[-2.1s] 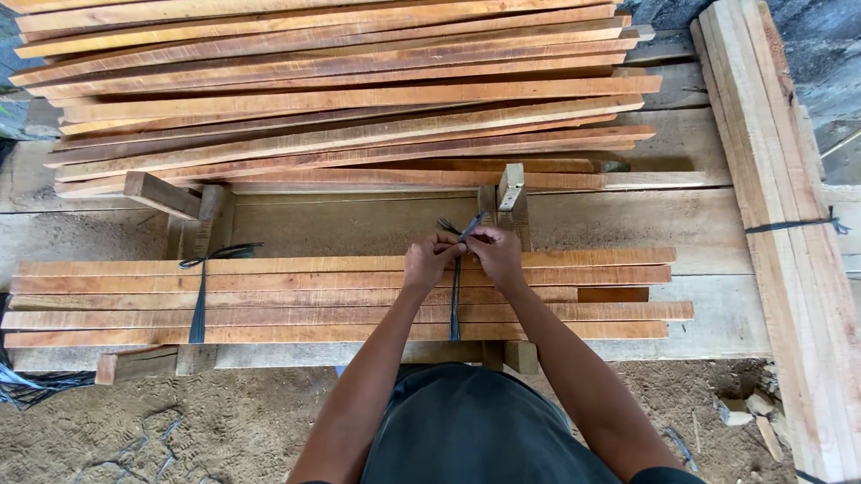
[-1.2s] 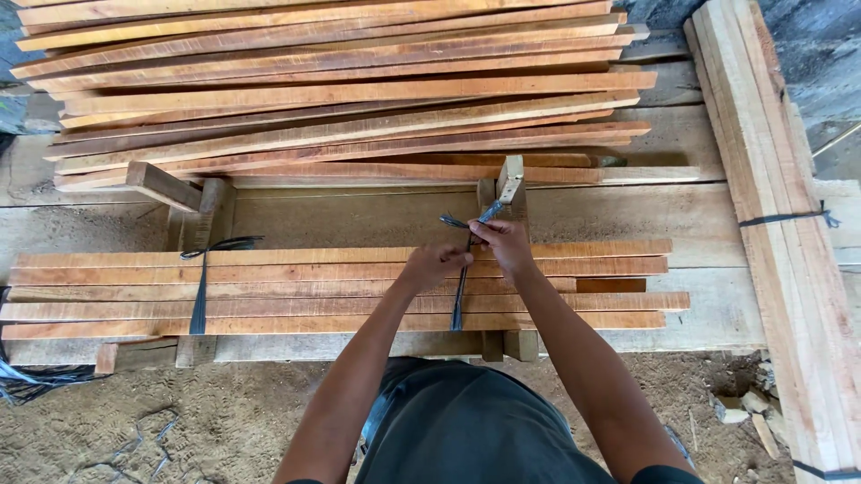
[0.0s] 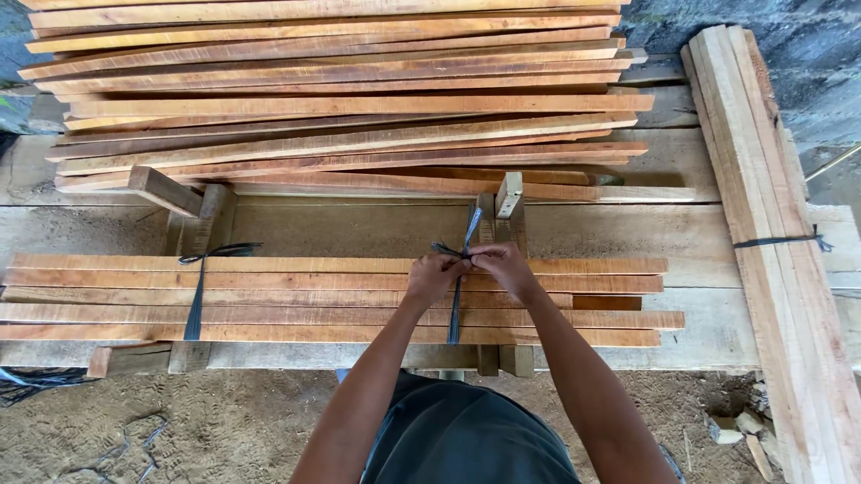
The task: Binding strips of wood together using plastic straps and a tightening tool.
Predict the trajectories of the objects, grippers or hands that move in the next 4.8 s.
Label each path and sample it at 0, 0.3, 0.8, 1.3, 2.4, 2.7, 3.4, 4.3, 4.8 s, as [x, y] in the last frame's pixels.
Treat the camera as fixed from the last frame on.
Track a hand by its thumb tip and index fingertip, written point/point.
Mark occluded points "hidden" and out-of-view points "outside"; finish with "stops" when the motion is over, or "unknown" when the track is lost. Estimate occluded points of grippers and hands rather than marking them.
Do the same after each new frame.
black plastic strap: [459, 280] [459, 281] [461, 290] [462, 289] [463, 272] [460, 275] [462, 289] [455, 292] [449, 294]
left hand: [466, 265]/[462, 271] [470, 269]/[464, 273] [459, 270]/[462, 282] [464, 275]/[465, 285] [457, 248]/[462, 262] [455, 247]/[454, 262] [459, 278]/[458, 276] [449, 265]/[455, 285] [441, 273]/[452, 277]
right hand: [473, 261]/[467, 252] [465, 258]/[466, 257] [476, 280]/[472, 272] [479, 270]/[468, 262] [471, 246]/[478, 253] [465, 231]/[473, 242] [467, 237]/[478, 246] [458, 205]/[454, 219] [429, 228]/[436, 234]

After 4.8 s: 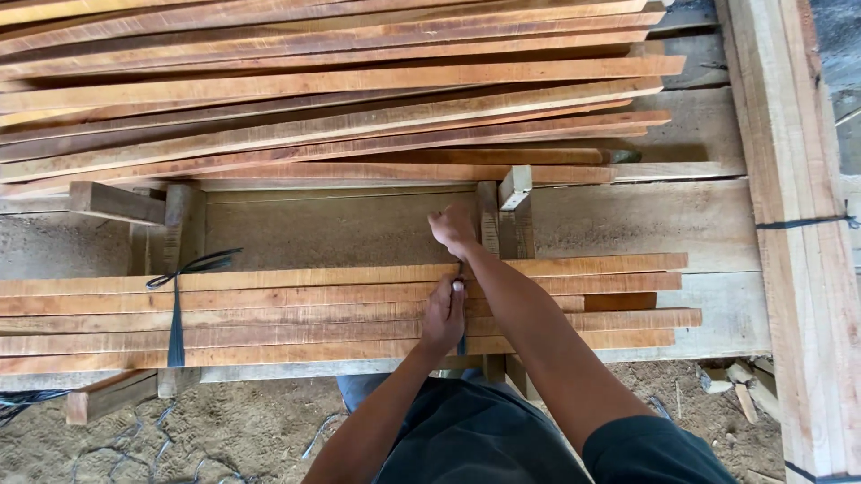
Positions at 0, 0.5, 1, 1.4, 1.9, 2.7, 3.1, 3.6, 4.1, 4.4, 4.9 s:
left hand: [456, 284]/[468, 285] [446, 271]/[456, 289] [452, 286]/[467, 291] [448, 275]/[463, 288] [447, 281]/[461, 292] [439, 278]/[448, 294] [446, 282]/[462, 290] [449, 274]/[461, 291] [450, 277]/[459, 291] [463, 271]/[471, 282] [462, 246]/[464, 259]
right hand: [435, 217]/[442, 222] [440, 214]/[445, 229] [436, 221]/[441, 237] [439, 219]/[446, 229] [443, 214]/[451, 234] [443, 212]/[450, 230] [441, 213]/[448, 232] [446, 213]/[453, 231] [440, 210]/[445, 228] [443, 209]/[449, 217] [501, 236]/[496, 255]

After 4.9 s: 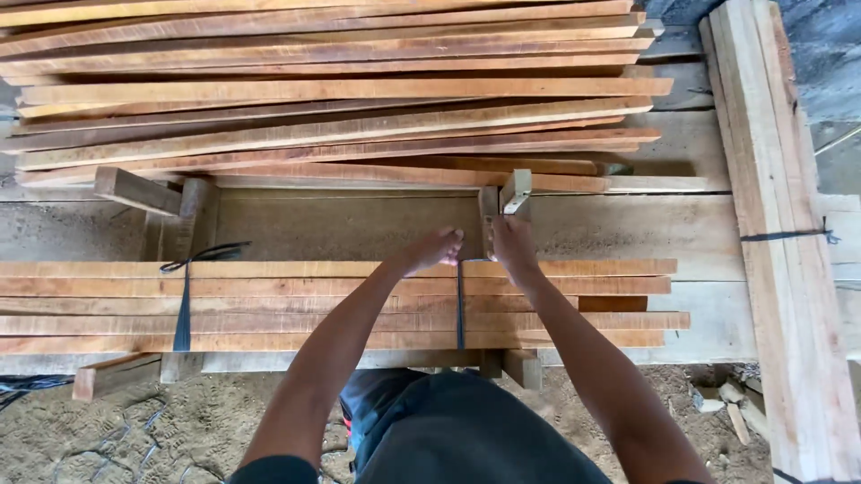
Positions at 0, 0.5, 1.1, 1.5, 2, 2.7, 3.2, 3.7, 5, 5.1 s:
left hand: [457, 233]/[459, 247] [442, 224]/[452, 234] [452, 260]/[446, 272] [454, 247]/[455, 264] [452, 239]/[460, 254] [462, 260]/[455, 251] stops
right hand: [495, 224]/[490, 242] [471, 283]/[459, 264] [467, 285]/[458, 261] [462, 288]/[452, 257] [471, 283]/[459, 260] [468, 230]/[462, 209] [441, 218]/[446, 211] [473, 259]/[461, 252] stops

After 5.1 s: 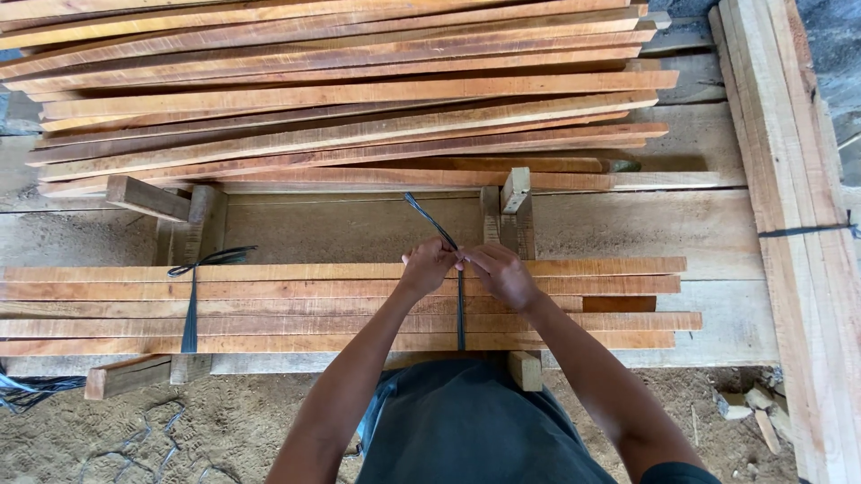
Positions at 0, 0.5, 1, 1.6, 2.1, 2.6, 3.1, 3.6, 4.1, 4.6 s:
left hand: [459, 258]/[454, 257] [459, 256]/[439, 252] [455, 263]/[437, 252] [451, 264]/[438, 244] [455, 261]/[436, 240] [456, 261]/[438, 254] [451, 261]/[453, 257] [451, 257]/[448, 259] [457, 265]/[445, 262] [464, 259]/[450, 266]
right hand: [471, 260]/[459, 252] [469, 260]/[456, 252] [465, 261]/[455, 258] [463, 265]/[459, 260] [463, 259]/[459, 257] [463, 256]/[462, 258] [460, 257]/[460, 259] [460, 256]/[460, 254] [468, 247]/[475, 253] [461, 229]/[468, 236]

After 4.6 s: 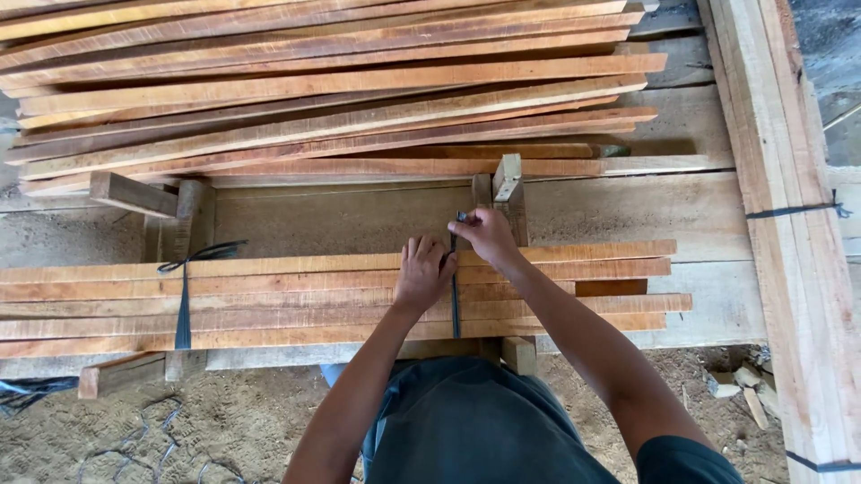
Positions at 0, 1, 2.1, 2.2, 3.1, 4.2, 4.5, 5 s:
strapped bundle of orange wood strips: [336, 300] [336, 300] [288, 326] [278, 326] [263, 315] [224, 246] [221, 250] [210, 254]
black plastic strap: [455, 276] [454, 283] [378, 325] [378, 325] [378, 325] [373, 263] [376, 240] [361, 243]
left hand: [457, 255]/[443, 262] [456, 260]/[448, 265] [260, 298]/[249, 266] [246, 304]/[233, 269] [224, 317]/[227, 275] [176, 244]/[173, 195] [246, 240]/[230, 197] [239, 248]/[217, 208]
right hand: [453, 225]/[461, 231] [453, 218]/[453, 226] [422, 259]/[451, 230] [419, 269]/[447, 239] [450, 320]/[429, 269] [438, 240]/[450, 183] [344, 240]/[362, 196] [336, 243]/[356, 200]

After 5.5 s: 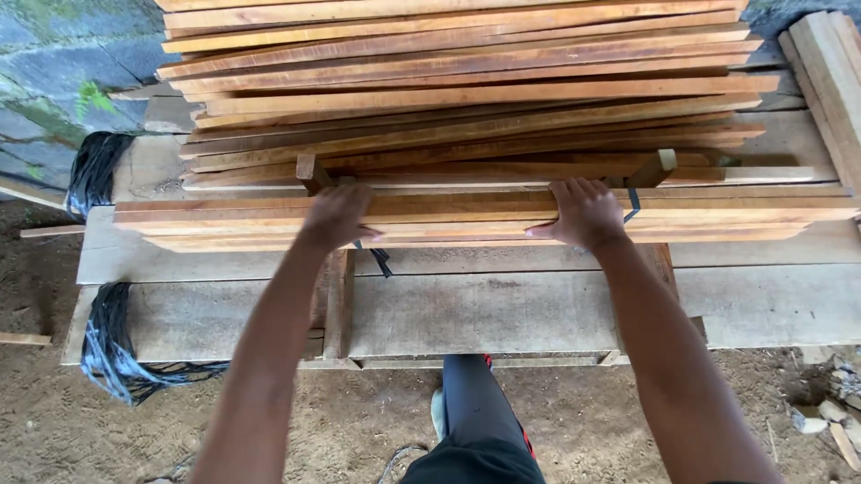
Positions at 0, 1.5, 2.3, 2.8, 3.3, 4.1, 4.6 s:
strapped bundle of orange wood strips: [482, 219] [480, 217] [495, 215] [505, 222] [512, 221] [493, 226] [487, 222]
black plastic strap: [634, 204] [653, 213] [675, 216] [676, 220] [685, 217] [664, 225] [635, 257]
left hand: [380, 235]/[371, 195] [482, 236]/[466, 188] [523, 229]/[493, 190] [615, 237]/[598, 195] [613, 234]/[593, 197] [576, 234]/[583, 193] [462, 241]/[452, 199]
right hand: [527, 226]/[554, 189] [531, 231]/[558, 189] [724, 232]/[743, 199] [729, 231]/[742, 205] [730, 230]/[750, 204] [718, 233]/[740, 201] [593, 237]/[614, 193]

